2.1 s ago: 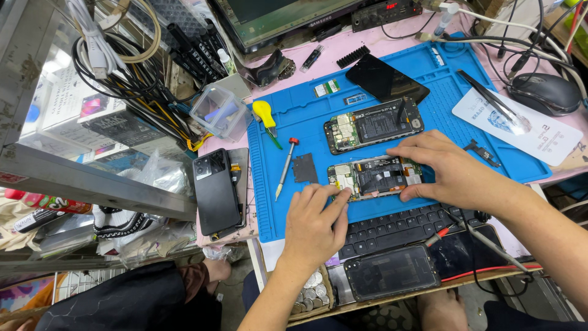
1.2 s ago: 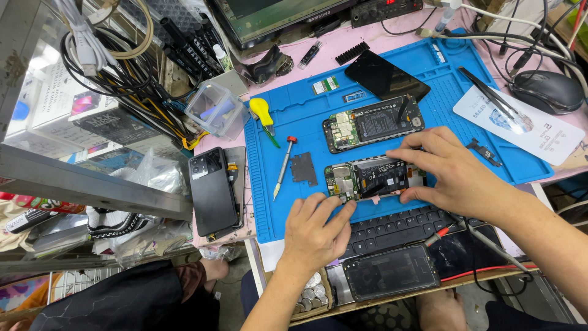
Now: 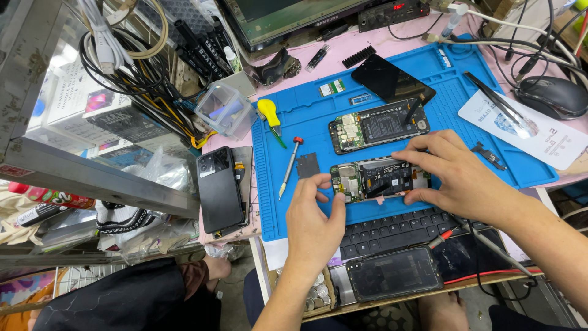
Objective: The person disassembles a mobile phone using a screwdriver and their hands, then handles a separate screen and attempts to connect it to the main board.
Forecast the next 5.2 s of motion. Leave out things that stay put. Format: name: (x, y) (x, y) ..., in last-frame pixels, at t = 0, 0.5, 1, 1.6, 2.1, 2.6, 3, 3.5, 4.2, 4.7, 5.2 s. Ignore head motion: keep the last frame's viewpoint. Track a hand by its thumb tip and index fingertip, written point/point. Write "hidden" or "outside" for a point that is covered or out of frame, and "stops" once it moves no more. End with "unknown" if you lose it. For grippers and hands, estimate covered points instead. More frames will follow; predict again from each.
opened phone with exposed board and silver frame: (380, 178) (381, 178) (381, 181) (380, 180) (381, 178) (372, 163) (333, 199) (351, 247) (369, 221) (363, 221) (362, 218)
black tweezers: (495, 99) (495, 99) (495, 99) (495, 99) (495, 99) (495, 99) (495, 99) (505, 93) (506, 89) (462, 180) (450, 192)
left hand: (341, 196)/(328, 178) (358, 194)/(327, 176) (363, 193)/(326, 179) (315, 187)/(308, 169) (330, 197)/(332, 173) (364, 191)/(326, 142) (335, 191)/(319, 146) (364, 235)/(342, 177) (387, 226)/(368, 155) (370, 207)/(359, 154) (366, 209)/(351, 151)
right hand: (409, 205)/(396, 155) (410, 205)/(396, 155) (410, 204)/(395, 155) (409, 204)/(393, 151) (403, 202)/(395, 152) (383, 207)/(396, 156) (471, 166)/(470, 147) (514, 122)/(532, 106) (504, 125)/(499, 125) (430, 197)/(421, 186) (420, 209)/(411, 196)

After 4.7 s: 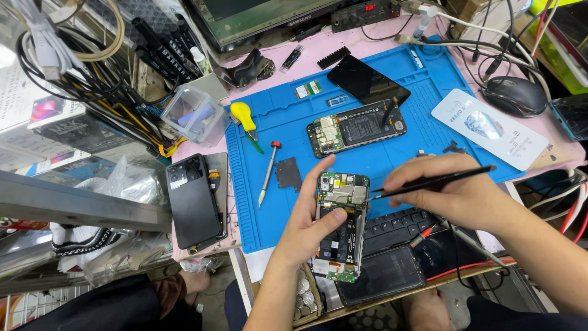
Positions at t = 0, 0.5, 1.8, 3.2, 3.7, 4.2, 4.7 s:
opened phone with exposed board and silver frame: (341, 227) (339, 223) (344, 233) (349, 247) stops
black tweezers: (433, 181) (422, 194) (438, 170) (417, 173) (427, 167) (424, 185) (417, 184)
left hand: (346, 213)/(333, 158) (342, 214)/(325, 155) (349, 227)/(340, 168) (353, 245)/(355, 183) stops
right hand: (403, 199)/(395, 189) (394, 211)/(385, 198) (410, 180)/(397, 178) (398, 197)/(389, 205) (407, 183)/(389, 189) (394, 200)/(379, 194) (394, 199)/(381, 198)

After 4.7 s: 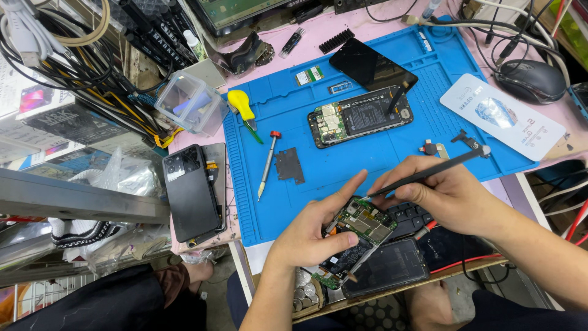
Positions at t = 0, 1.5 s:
opened phone with exposed board and silver frame: (352, 242) (349, 218)
black tweezers: (423, 175) (440, 222)
left hand: (355, 241)/(360, 175) (350, 210)/(322, 152)
right hand: (398, 191)/(385, 189) (407, 224)/(397, 204)

